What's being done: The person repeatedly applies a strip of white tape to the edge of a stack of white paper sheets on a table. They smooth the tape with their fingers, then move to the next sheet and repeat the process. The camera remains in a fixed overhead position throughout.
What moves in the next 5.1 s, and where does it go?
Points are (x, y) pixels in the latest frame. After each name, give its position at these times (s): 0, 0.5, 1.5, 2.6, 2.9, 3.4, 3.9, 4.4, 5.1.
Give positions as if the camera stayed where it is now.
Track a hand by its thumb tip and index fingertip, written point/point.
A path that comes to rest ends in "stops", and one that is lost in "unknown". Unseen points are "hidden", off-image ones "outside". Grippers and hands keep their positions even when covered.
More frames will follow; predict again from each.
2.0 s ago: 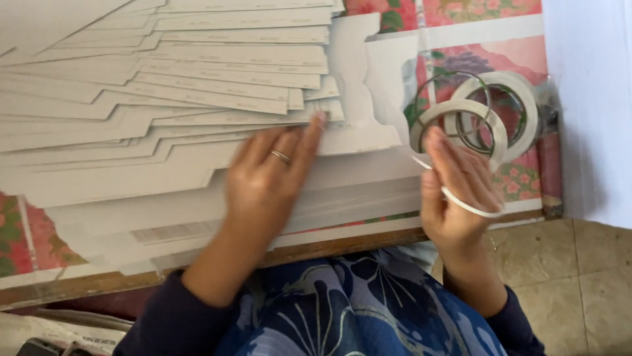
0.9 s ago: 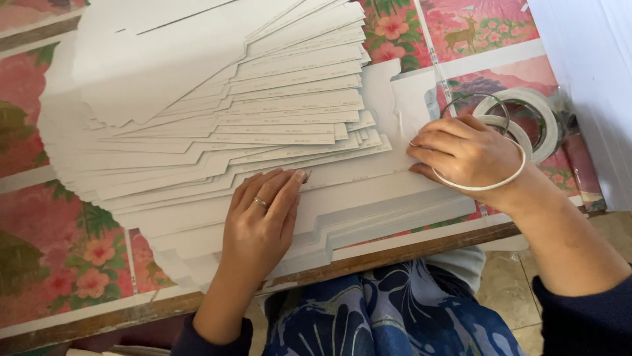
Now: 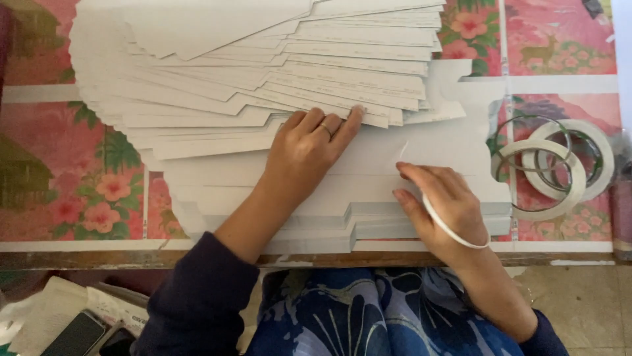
thin, nearly used-up white tape ring: (456, 225) (431, 194) (537, 207) (470, 195) (475, 205) (589, 214) (622, 210) (517, 225) (510, 236)
white die-cut paper sheet: (276, 138) (310, 136) (310, 136) (310, 136) (310, 136) (310, 136) hidden hidden hidden
white die-cut paper sheet: hidden hidden hidden (306, 197) (306, 197) (306, 197) (313, 195) (297, 172) (311, 160)
left hand: (335, 126)/(358, 111) (306, 191)/(318, 166) (333, 200)/(348, 170) (342, 201)/(350, 171) (357, 205)/(372, 177) (366, 214)/(373, 187) (457, 196)/(498, 184) (451, 215)/(452, 173) (438, 206)/(444, 184)
right hand: (400, 190)/(401, 166) (384, 166)/(368, 155) (492, 164)/(491, 165) (419, 184)/(404, 168) (420, 183)/(409, 168) (533, 184)/(529, 182) (560, 189)/(557, 185) (472, 196)/(474, 198) (477, 232)/(464, 208)

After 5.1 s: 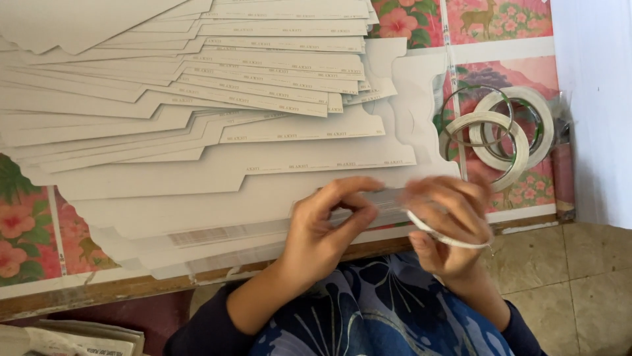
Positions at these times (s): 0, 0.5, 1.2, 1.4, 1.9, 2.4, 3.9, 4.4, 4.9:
thin, nearly used-up white tape ring: (449, 232) (537, 273) (394, 217) (389, 212) (540, 209) (540, 195) (404, 207) (420, 210) (523, 196)
left hand: (375, 211)/(377, 187) (282, 226)/(260, 183) (283, 212)/(276, 185) (283, 212)/(280, 187) (291, 202)/(299, 179) (306, 208)/(310, 185) (287, 190)/(292, 164) (279, 208)/(304, 186) (292, 206)/(309, 189)
right hand: (416, 233)/(406, 205) (518, 254)/(621, 210) (324, 190)/(328, 198) (322, 182)/(328, 193) (469, 170)/(472, 165) (475, 173)/(480, 178) (352, 192)/(352, 198) (364, 205)/(390, 153) (482, 179)/(509, 145)

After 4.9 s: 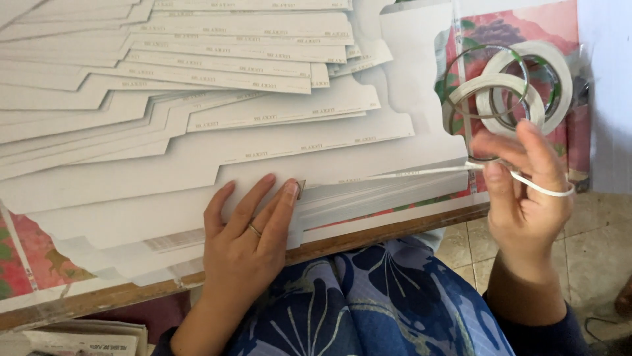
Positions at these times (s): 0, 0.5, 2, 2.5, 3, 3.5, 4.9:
thin, nearly used-up white tape ring: (538, 183) (546, 187) (448, 213) (575, 157) (538, 210) (525, 260) (461, 215)
white die-cut paper sheet: (222, 198) (222, 198) (200, 169) (207, 165) stops
left hand: (277, 208)/(295, 189) (285, 206)/(298, 190) (397, 200)/(382, 145) (374, 192)/(378, 145) (424, 200)/(405, 119) (427, 219)/(408, 131) (250, 220)/(247, 198)
right hand: (491, 164)/(525, 125) (459, 182)/(469, 164) (396, 168)/(393, 159) outside (555, 225)/(566, 175) (456, 261)/(457, 230) (310, 186)/(313, 197)

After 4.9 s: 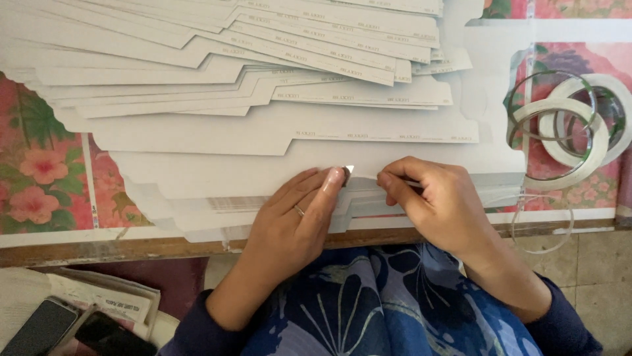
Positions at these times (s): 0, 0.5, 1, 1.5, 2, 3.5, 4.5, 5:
thin, nearly used-up white tape ring: (542, 223) (565, 231) (582, 237) (540, 247) hidden hidden (450, 293) outside
white die-cut paper sheet: (286, 171) (286, 171) (286, 171) (286, 171) (293, 156) (318, 145) hidden hidden
white die-cut paper sheet: hidden hidden hidden hidden hidden (300, 178) (317, 149) (320, 167)
left hand: (330, 197)/(338, 174) (348, 192)/(362, 172) (359, 197)/(371, 179) (510, 202)/(556, 171) (411, 163)/(445, 143) (340, 190)/(357, 176) (433, 212)/(425, 167) (414, 223)/(433, 199)
right hand: (383, 177)/(381, 189) (476, 189)/(472, 177) (536, 171)/(551, 171) (526, 178)/(531, 177) (504, 156)/(511, 138) (519, 166)/(529, 170) (552, 287)/(550, 289) outside

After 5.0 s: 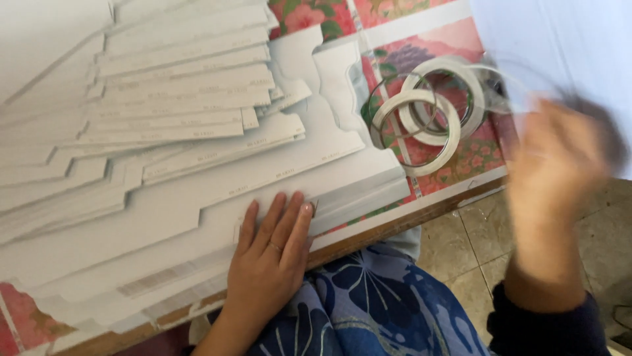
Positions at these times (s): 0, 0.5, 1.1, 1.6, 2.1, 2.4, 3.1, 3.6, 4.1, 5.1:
thin, nearly used-up white tape ring: (499, 84) (471, 109) (469, 103) (468, 98) stops
white tape roll: (416, 133) (438, 128) (392, 121) (344, 130) (314, 112) (338, 117) (368, 141) (359, 168) (362, 217) (410, 223)
empty green tape core ring: hidden hidden hidden hidden (397, 135) (419, 30) stops
left hand: (306, 235)/(310, 209) (309, 245)/(315, 219) (326, 204)/(299, 117) (326, 160)/(287, 94) (290, 135)/(255, 85) (284, 139)/(254, 77) (292, 172)/(259, 78) (321, 186)/(290, 104) (321, 205)/(337, 148) (293, 200)/(256, 146)
right hand: (537, 119)/(544, 103) (475, 147)/(469, 134) (450, 130)/(439, 117) (369, 114)/(397, 92) (428, 101)/(448, 95) (487, 69)/(498, 46) (413, 165)/(413, 140) (392, 167)/(383, 148) (398, 194)/(377, 177) (341, 185)/(336, 169)

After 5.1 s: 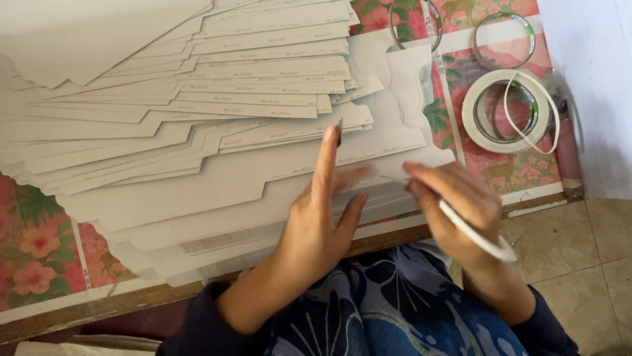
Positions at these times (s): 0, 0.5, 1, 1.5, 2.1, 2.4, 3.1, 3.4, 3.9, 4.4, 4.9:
white tape roll: (478, 232) (471, 217) (520, 206) (527, 212) (454, 233) (409, 228) (523, 206) (509, 210) (479, 208) (437, 243) (444, 229)
white die-cut paper sheet: (262, 213) (262, 213) (262, 213) (262, 213) (236, 183) (248, 178) (248, 178) (248, 178) hidden hidden hidden
white die-cut paper sheet: hidden hidden hidden hidden (245, 216) (245, 216) (245, 216) (245, 216) (237, 191) (249, 186) (258, 176)
left hand: (361, 194)/(340, 138) (355, 209)/(379, 187) (360, 203)/(381, 184) (425, 194)/(453, 166) (410, 201)/(397, 155) (289, 200)/(290, 170) (305, 212)/(310, 192) (388, 206)/(414, 174) (333, 160)/(348, 137) (343, 200)/(352, 171) (300, 219)/(316, 200)
right hand: (409, 186)/(407, 170) (399, 178)/(388, 161) (460, 154)/(458, 152) (465, 159)/(464, 155) (406, 187)/(411, 184) (349, 188)/(351, 193) (471, 152)/(478, 157) (458, 161)/(467, 164) (423, 172)/(425, 147) (379, 199)/(380, 203) (392, 187)/(391, 180)

